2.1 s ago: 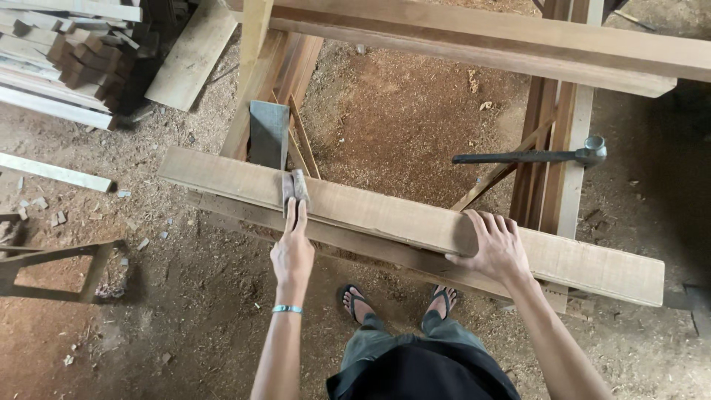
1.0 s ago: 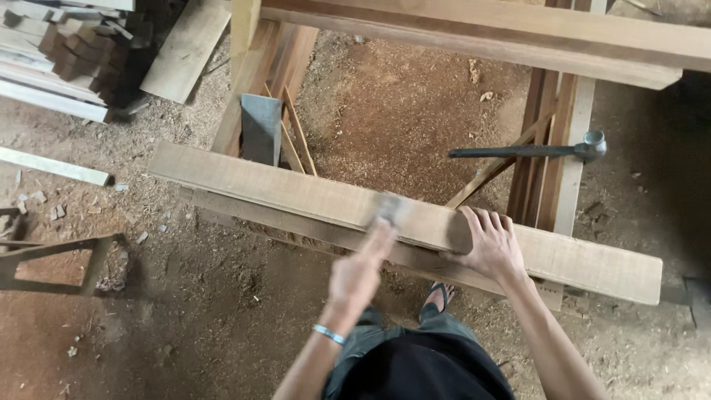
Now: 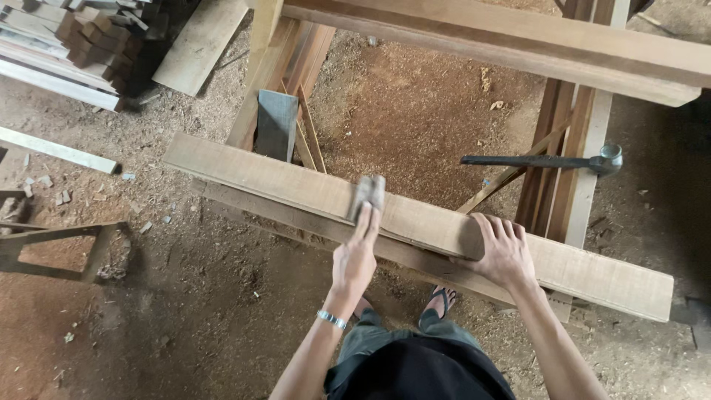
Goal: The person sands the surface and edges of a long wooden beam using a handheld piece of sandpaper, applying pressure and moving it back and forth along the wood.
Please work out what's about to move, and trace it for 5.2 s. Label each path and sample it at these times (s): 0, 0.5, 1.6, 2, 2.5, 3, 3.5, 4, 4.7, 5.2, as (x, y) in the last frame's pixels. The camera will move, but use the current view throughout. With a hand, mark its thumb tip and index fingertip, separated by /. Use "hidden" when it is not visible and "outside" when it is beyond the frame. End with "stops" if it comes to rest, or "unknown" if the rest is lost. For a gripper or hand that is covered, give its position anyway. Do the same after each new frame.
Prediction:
folded grey sandpaper: (368, 198) (327, 185) (312, 187) (309, 190) (335, 197) (354, 204) (286, 179) (261, 182) (273, 182) (272, 178)
left hand: (361, 239)/(370, 202) (333, 210)/(331, 193) (317, 202)/(327, 209) (312, 209)/(330, 234) (327, 238)/(337, 212) (334, 249)/(350, 208) (289, 232)/(292, 189) (271, 228)/(268, 184) (285, 232)/(282, 190) (277, 221)/(279, 194)
right hand: (452, 268)/(478, 211) (451, 266)/(480, 211) (451, 264)/(479, 211) (447, 250)/(468, 209) (391, 236)/(418, 194) (396, 236)/(423, 194) (392, 237)/(419, 195) (396, 239)/(422, 201) (393, 237)/(417, 198) (367, 242)/(393, 190)

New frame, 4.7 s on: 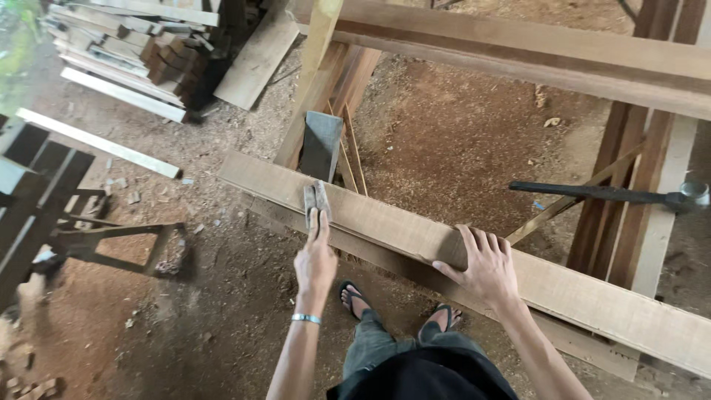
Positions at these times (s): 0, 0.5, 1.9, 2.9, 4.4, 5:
folded grey sandpaper: (317, 202) (316, 199) (306, 194) (292, 189) (354, 207) (316, 205)
left hand: (327, 252)/(325, 210) (320, 242)/(322, 215) (317, 227)/(316, 202) (299, 229)/(305, 189) (344, 256)/(350, 223) (314, 250)/(313, 205)
right hand: (437, 264)/(464, 223) (410, 267)/(438, 214) (404, 264)/(434, 214) stops

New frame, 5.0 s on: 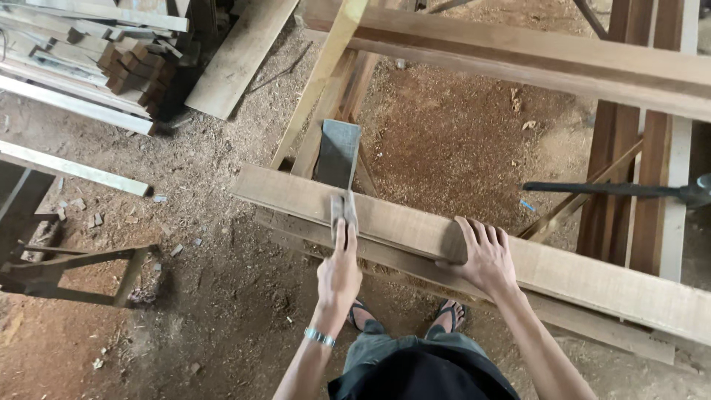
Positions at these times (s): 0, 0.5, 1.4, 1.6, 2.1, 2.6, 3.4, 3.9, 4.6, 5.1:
folded grey sandpaper: (343, 211) (346, 217) (246, 192) (344, 215) (258, 190) (272, 194) (355, 204) (304, 194) (329, 198) (257, 187)
left hand: (342, 259)/(342, 211) (344, 261)/(342, 217) (261, 230)/(264, 198) (327, 242)/(342, 252) (266, 234)/(262, 197) (287, 240)/(287, 197) (353, 250)/(359, 212) (326, 239)/(329, 200) (326, 246)/(332, 210) (277, 226)/(274, 191)
right hand: (434, 266)/(462, 214) (435, 267)/(458, 214) (430, 274)/(458, 219) (431, 277)/(459, 220) (432, 274)/(461, 220) (438, 272)/(466, 221) (442, 265)/(468, 214) (439, 250)/(460, 214) (401, 261)/(427, 210) (368, 251)/(397, 203)

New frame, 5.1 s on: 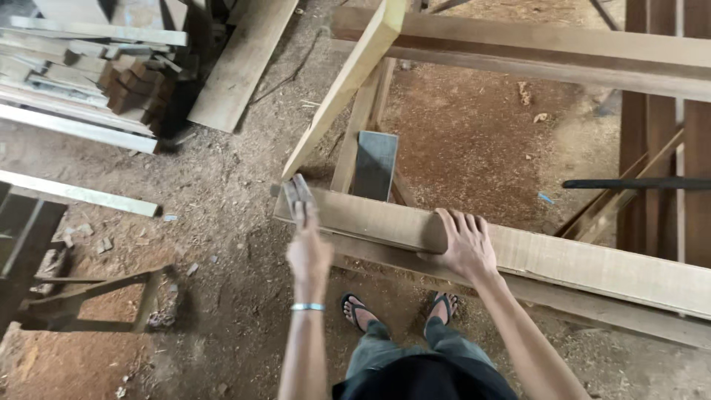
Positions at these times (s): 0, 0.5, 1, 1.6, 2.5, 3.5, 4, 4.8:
folded grey sandpaper: (300, 198) (276, 187) (300, 186) (279, 196) (388, 214) (276, 197) (256, 201) (356, 212)
left hand: (323, 237)/(317, 200) (293, 223)/(287, 202) (300, 227)/(308, 200) (293, 233)/(288, 218) (366, 257)/(378, 226) (291, 234)/(283, 198) (273, 241)/(270, 207) (358, 263)/(353, 222)

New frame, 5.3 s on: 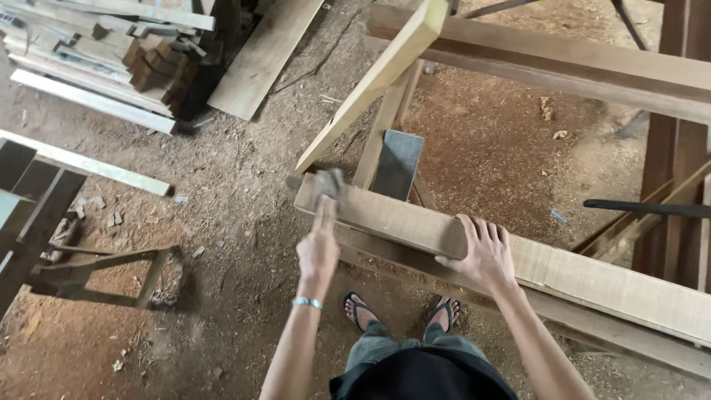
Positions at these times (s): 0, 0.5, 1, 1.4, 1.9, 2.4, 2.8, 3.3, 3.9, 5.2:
folded grey sandpaper: (329, 189) (318, 192) (341, 209) (350, 216) (350, 210) (344, 205) (311, 183) (343, 184) (338, 205) (287, 188)
left hand: (331, 232)/(330, 201) (313, 242)/(318, 206) (329, 265)/(337, 223) (328, 268)/(342, 227) (337, 254)/(342, 217) (335, 242)/(337, 213) (316, 236)/(322, 198) (336, 202)/(336, 209) (328, 255)/(335, 220) (297, 231)/(295, 202)
right hand: (434, 261)/(464, 212) (434, 261)/(463, 213) (394, 264)/(419, 209) (374, 245)/(385, 194) (368, 242)/(388, 194) (367, 242)/(388, 194) (367, 243)/(386, 194) (371, 241)/(389, 195) stops

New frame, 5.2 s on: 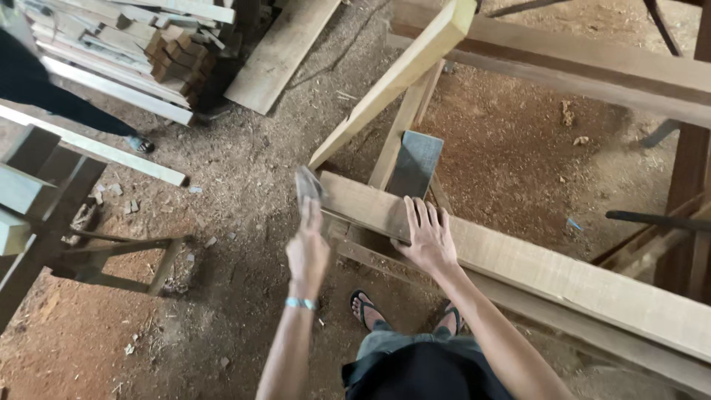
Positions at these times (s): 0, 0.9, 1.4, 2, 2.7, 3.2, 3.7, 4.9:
folded grey sandpaper: (309, 188) (323, 190) (335, 187) (327, 183) (376, 199) (367, 197) (375, 194) (442, 215)
left hand: (318, 231)/(316, 201) (322, 233)/(326, 203) (326, 238)/(336, 204) (330, 232)/(329, 197) (382, 247)/(381, 220) (381, 241)/(379, 217) (381, 237)/(380, 208) (440, 276)/(444, 231)
right hand: (392, 247)/(410, 197) (388, 249)/(407, 199) (389, 244)/(409, 197) (391, 247)/(413, 197) (473, 279)/(511, 229) (474, 276)/(510, 230) (476, 275)/(513, 227) (487, 276)/(513, 224)

